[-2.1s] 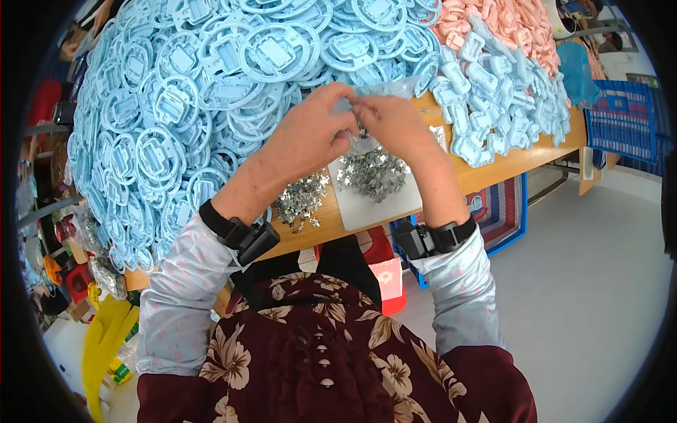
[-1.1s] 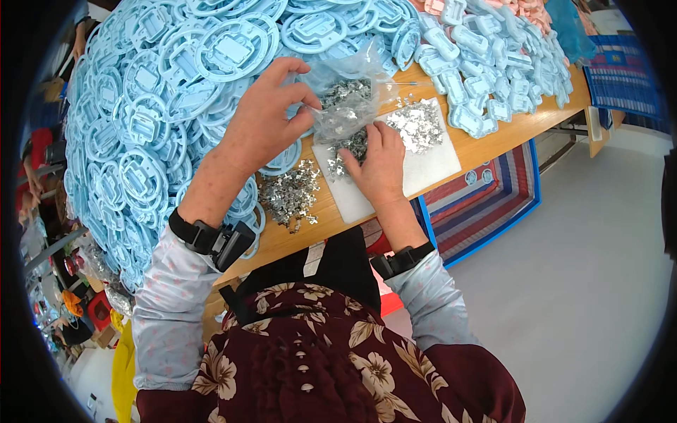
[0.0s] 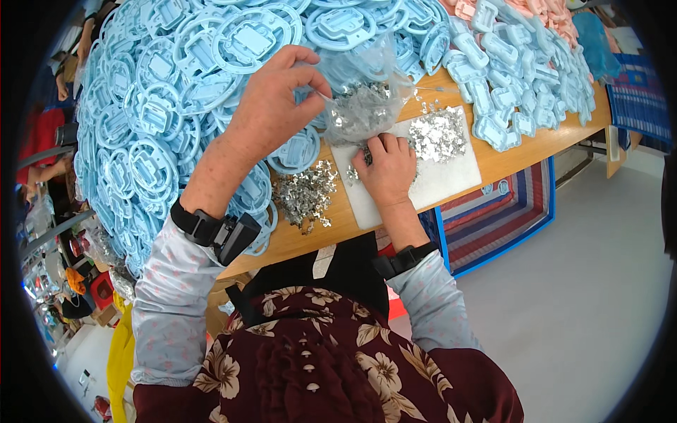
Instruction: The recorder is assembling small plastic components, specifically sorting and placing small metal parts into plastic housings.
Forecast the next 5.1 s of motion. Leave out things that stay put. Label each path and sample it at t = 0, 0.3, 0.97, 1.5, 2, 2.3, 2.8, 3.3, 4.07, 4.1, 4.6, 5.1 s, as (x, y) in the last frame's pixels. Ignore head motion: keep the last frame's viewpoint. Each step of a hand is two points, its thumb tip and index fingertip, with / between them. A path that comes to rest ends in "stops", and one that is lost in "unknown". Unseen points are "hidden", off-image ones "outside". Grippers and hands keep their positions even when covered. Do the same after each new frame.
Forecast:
handful of small metal parts: (367, 157) (372, 155) (426, 119) (350, 95) hidden hidden hidden hidden hidden hidden hidden hidden
handful of small metal parts: hidden hidden (377, 174) (377, 174) (377, 174) (362, 173) (375, 173) (371, 167) (369, 169) (368, 170) (374, 163) (373, 160)
left hand: (318, 96)/(320, 92) (312, 103)/(322, 97) (338, 137)/(347, 128) (340, 140)/(345, 132) (330, 105)/(331, 96) (329, 94)/(330, 86) (328, 99)/(328, 89) (331, 98)/(331, 88) (332, 102)/(332, 93) (332, 102)/(332, 93) (330, 108)/(332, 98) (335, 125)/(341, 115)
right hand: (365, 152)/(372, 147) (367, 154)/(370, 146) (438, 91)/(430, 80) (349, 101)/(359, 92) (435, 83)/(422, 114) (364, 151)/(378, 147) (401, 154)/(405, 152) (361, 154)/(370, 146) (352, 185)/(365, 156) (351, 183)/(363, 155) (358, 169)/(361, 160) (366, 159)/(368, 152)

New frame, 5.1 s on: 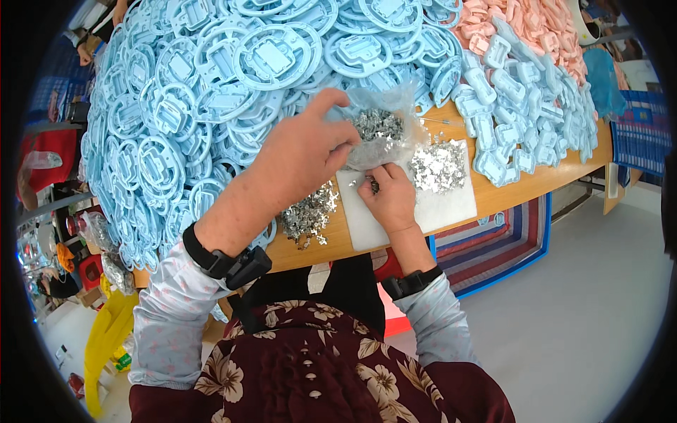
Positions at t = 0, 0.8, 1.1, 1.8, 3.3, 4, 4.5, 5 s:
clear plastic bag of metal parts: (381, 127) (379, 126) (364, 121) (378, 112) (371, 136) stops
handful of small metal parts: (374, 185) (429, 191) (371, 121) hidden hidden hidden hidden hidden
left hand: (342, 150)/(349, 141) (362, 169)/(368, 160) (360, 175)/(366, 167) (367, 162)/(370, 159) (81, 171)/(67, 164) unknown
right hand: (368, 183)/(370, 177) (442, 153)/(430, 148) (368, 109)/(367, 106) (380, 109)/(385, 109) (466, 185)/(466, 178) (469, 194)/(471, 185) (459, 195)/(459, 185) (456, 210)/(457, 202)

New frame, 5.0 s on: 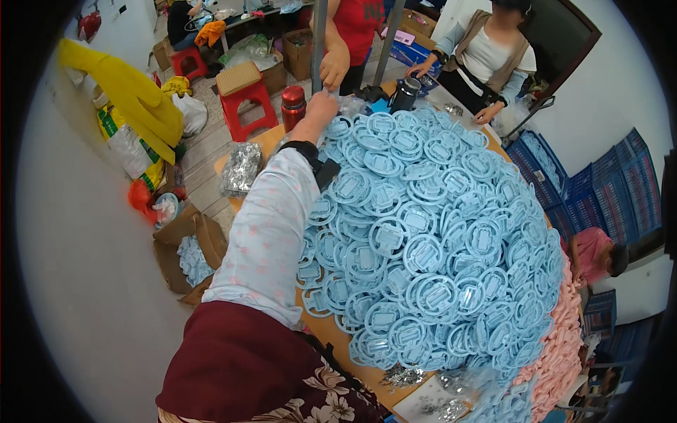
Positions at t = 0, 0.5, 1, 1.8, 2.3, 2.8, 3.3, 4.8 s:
left hand: (332, 104)/(330, 99) (315, 113)/(316, 115) (315, 121)/(306, 121) (224, 138)/(226, 134) (286, 184)/(282, 174) (364, 392)/(364, 390) (419, 390)/(422, 384) (417, 399)/(429, 389)
right hand: outside outside outside (447, 418)/(446, 415) (445, 422)/(448, 418) outside/(429, 422) (436, 398)/(442, 392) (437, 404)/(442, 401)

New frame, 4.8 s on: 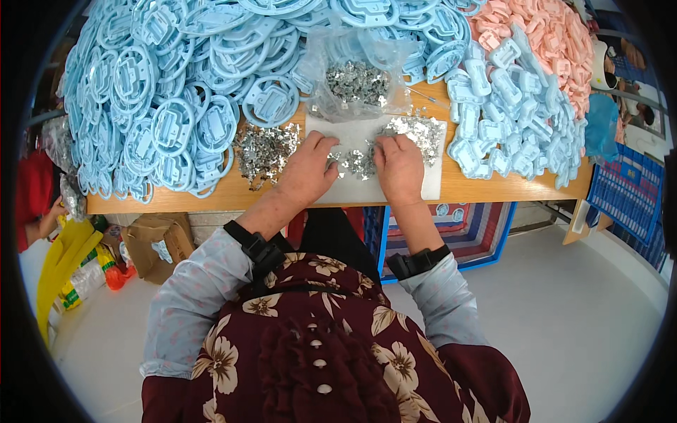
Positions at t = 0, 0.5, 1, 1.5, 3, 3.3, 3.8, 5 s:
handful of small metal parts: (357, 162) (355, 162) (351, 162) (359, 150) (388, 77) hidden hidden hidden
left hand: (333, 166)/(335, 140) (337, 174)/(338, 149) (337, 159)/(340, 151) (331, 148)/(337, 142) (337, 134)/(343, 121) (337, 156)/(335, 145) (345, 140)/(335, 140) (370, 154)/(375, 136)
right hand: (381, 149)/(383, 139) (371, 173)/(376, 152) (344, 180)/(359, 143) (342, 163)/(348, 150) (398, 72)/(387, 65) (402, 128)/(401, 123) (393, 117)/(396, 118) (378, 153)/(381, 141)

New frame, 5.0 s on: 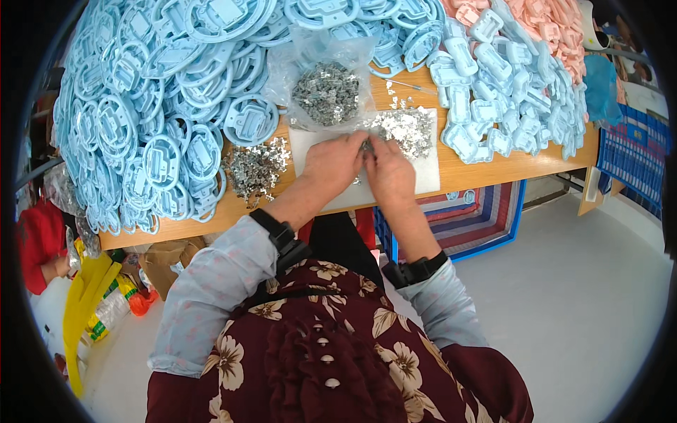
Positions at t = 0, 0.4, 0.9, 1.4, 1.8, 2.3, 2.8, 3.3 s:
small cluster of metal parts: (366, 147) (371, 145) (361, 147) (355, 151) (367, 151) (361, 150) (357, 149) (354, 154)
left hand: (361, 155)/(364, 136) (358, 150)/(357, 134) (345, 151)/(345, 137) (344, 152)/(348, 135) (367, 171)/(363, 138) (353, 157)/(353, 150) (363, 153)/(356, 138) (345, 165)/(339, 139)
right hand: (369, 153)/(370, 141) (391, 137)/(393, 131) (384, 134)/(387, 129) (370, 146)/(371, 143) (395, 163)/(397, 157) (390, 167)/(392, 161) (380, 155)/(382, 149) (378, 144)/(381, 135)

